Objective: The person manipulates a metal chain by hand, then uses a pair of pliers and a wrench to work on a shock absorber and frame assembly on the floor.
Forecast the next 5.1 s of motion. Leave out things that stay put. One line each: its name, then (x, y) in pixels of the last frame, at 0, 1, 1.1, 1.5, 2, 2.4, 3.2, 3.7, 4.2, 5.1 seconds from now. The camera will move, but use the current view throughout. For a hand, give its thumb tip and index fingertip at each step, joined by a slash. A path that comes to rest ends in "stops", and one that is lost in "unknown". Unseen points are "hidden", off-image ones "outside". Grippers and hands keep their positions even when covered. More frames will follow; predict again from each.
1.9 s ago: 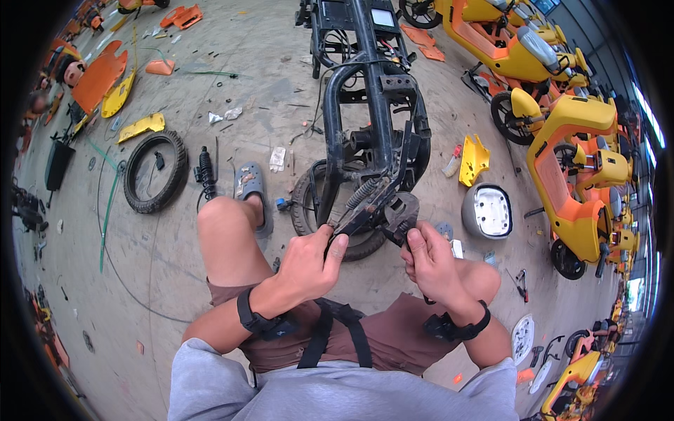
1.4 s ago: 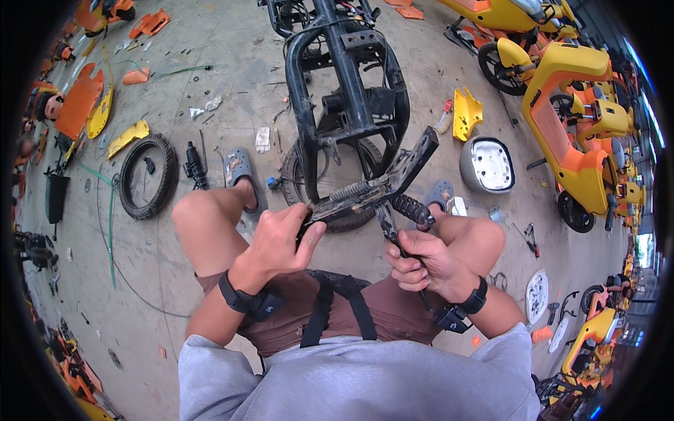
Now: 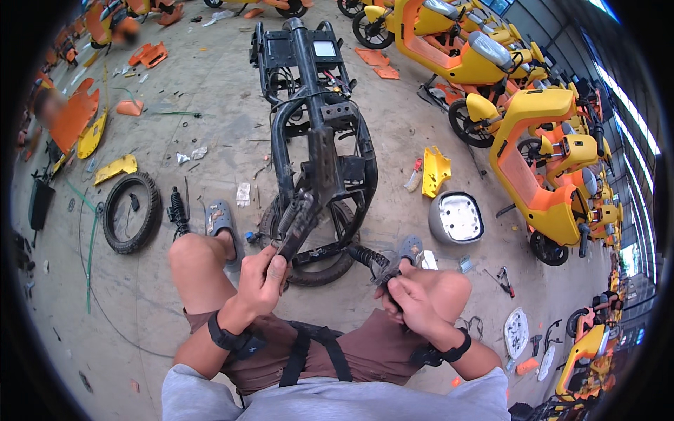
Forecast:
black metal kickstand with spring and bracket: (309, 208) (328, 226) (327, 227) (326, 224) (316, 215) (314, 219) (264, 206) (299, 218) (322, 246) (336, 238)
adjustable wrench with black handle: (394, 295) (373, 255) (375, 255) (370, 254) (366, 257) (365, 252) (348, 237) (364, 248) (360, 292) (388, 277)
left hand: (288, 260)/(287, 266) (303, 259)/(302, 284) (303, 259)/(301, 283) (303, 259)/(299, 281) (295, 251)/(296, 274) (295, 256)/(291, 271) (260, 252)/(270, 268) (283, 254)/(284, 268) (285, 265)/(271, 262) (300, 264)/(290, 264)
right hand: (391, 280)/(383, 299) (378, 258)/(375, 247) (378, 257)/(374, 248) (369, 255)/(363, 253) (363, 259)/(351, 245) (368, 267)/(360, 239) (370, 257)/(368, 243) (382, 259)/(388, 279) (377, 295)/(380, 329) (403, 278)/(412, 301)

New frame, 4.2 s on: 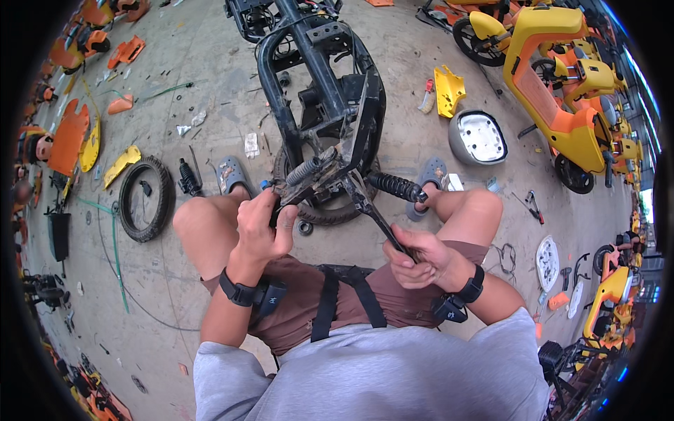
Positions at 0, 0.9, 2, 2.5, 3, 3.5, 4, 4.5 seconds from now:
black metal kickstand with spring and bracket: (332, 176) (347, 164) (324, 163) (321, 161) (311, 150) (335, 172) (320, 150) (337, 177)
adjustable wrench with black handle: (381, 222) (412, 201) (396, 164) (389, 158) (373, 164) (388, 214) (415, 213) (416, 178)
left hand: (294, 203)/(280, 204) (311, 200)/(302, 203) (303, 194)/(314, 224) (305, 195)/(311, 225) (299, 191)/(303, 214) (312, 206)/(303, 211) (300, 192)/(306, 214) (308, 201)/(318, 234)
right hand: (401, 223)/(409, 263) (428, 200)/(441, 227) (427, 183)/(410, 151) (410, 173)/(417, 152) (388, 181)/(402, 194) (402, 210)/(395, 242) (421, 225)/(407, 227) (442, 193)/(432, 158)

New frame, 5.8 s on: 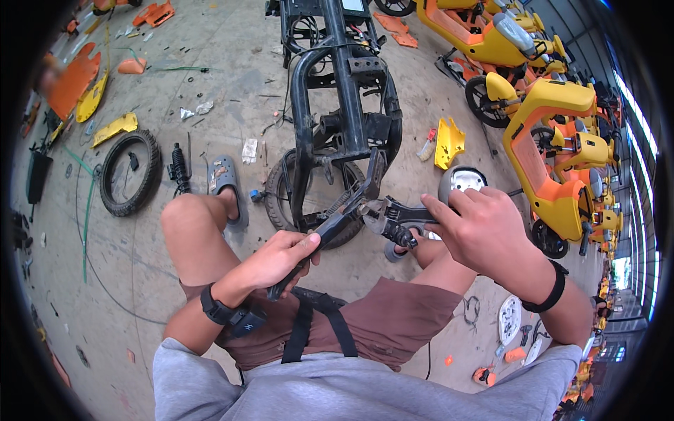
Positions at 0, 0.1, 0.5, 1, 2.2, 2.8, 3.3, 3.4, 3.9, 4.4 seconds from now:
black metal kickstand with spring and bracket: (342, 216) (343, 216) (336, 223) (333, 219) (356, 235) (354, 216) (360, 212) (359, 212) (360, 208) (355, 202)
adjustable wrench with black handle: (414, 216) (415, 216) (401, 217) (396, 208) (402, 276) (416, 270) (413, 264) (406, 263) (401, 257) (396, 253)
left hand: (319, 234)/(314, 265) (318, 234)/(313, 265) (316, 235)/(313, 267) (313, 233)/(311, 264) (316, 258)/(300, 259) (324, 243)/(316, 263) (333, 240)/(329, 261) (333, 242)/(328, 261) (333, 239)/(326, 256) (332, 237)/(319, 251)
right hand: (441, 227)/(437, 202) (438, 226)/(435, 200) (433, 222)/(434, 208) (415, 217)/(428, 205) (405, 280)/(419, 304) (411, 282)/(409, 271) (416, 266)/(396, 274) (410, 264)/(389, 277) (405, 262)/(388, 271) (400, 257)/(381, 270)

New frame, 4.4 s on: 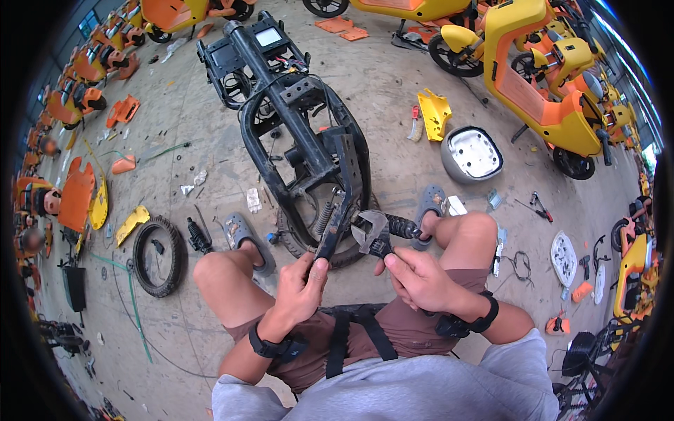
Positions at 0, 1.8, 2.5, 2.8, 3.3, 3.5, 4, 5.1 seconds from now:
black metal kickstand with spring and bracket: (337, 219) (345, 236) (349, 233) (352, 234) (346, 233) (343, 232) (324, 235) (351, 271)
adjustable wrench with black handle: (386, 254) (392, 260) (384, 264) (388, 270) (386, 262) (382, 264) (439, 276) hidden
left hand: (324, 259)/(323, 273) (326, 270)/(315, 273) (328, 268)/(318, 275) (330, 270)/(319, 276) (329, 271)/(318, 274) (326, 270)/(314, 273) (315, 271)/(307, 277) (350, 280)/(329, 280)
right hand: (390, 256)/(380, 274) (390, 249)/(385, 266) (385, 244)/(379, 265) (387, 246)/(384, 271) (384, 244)/(380, 268) (383, 238)/(373, 274) (448, 240)/(419, 283) (434, 313)/(433, 319)

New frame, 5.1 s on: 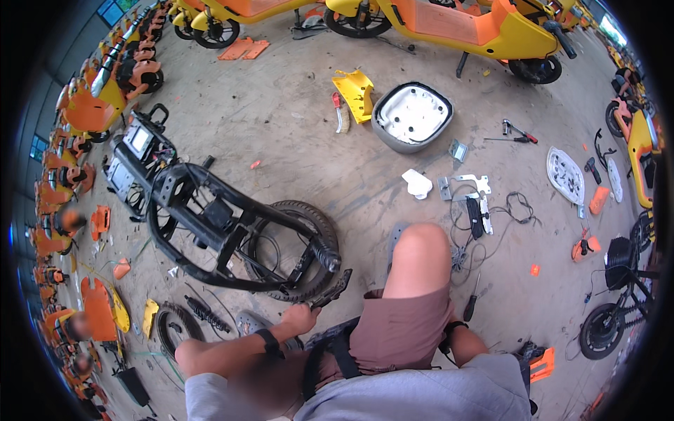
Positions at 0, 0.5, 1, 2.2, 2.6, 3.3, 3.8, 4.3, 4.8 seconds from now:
black metal kickstand with spring and bracket: (329, 295) (340, 301) (373, 201) hidden hidden hidden hidden hidden hidden
left hand: (322, 310)/(306, 315) (326, 338)/(326, 332) (255, 298)/(248, 313) unknown
right hand: (436, 294)/(439, 298) (456, 312)/(461, 319) (500, 347)/(497, 362) (554, 362)/(540, 371) (592, 325)/(584, 330) (635, 252)/(631, 254) (625, 183)/(622, 192) (627, 129)/(625, 130) (621, 119)/(619, 120)

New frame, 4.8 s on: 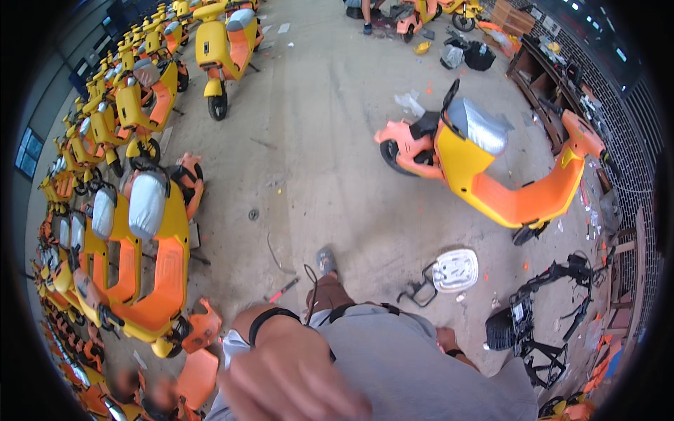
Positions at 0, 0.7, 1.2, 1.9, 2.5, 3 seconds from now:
left hand: outside/(295, 412) (345, 10)/(348, 4) outside (404, 41)/(405, 42) (436, 44)/(434, 45) (498, 45)/(498, 47)
right hand: (435, 331)/(432, 334) (397, 201)/(396, 207) (414, 141)/(410, 146) (411, 117)/(408, 122) (460, 100)/(459, 102) (489, 91)/(487, 95)

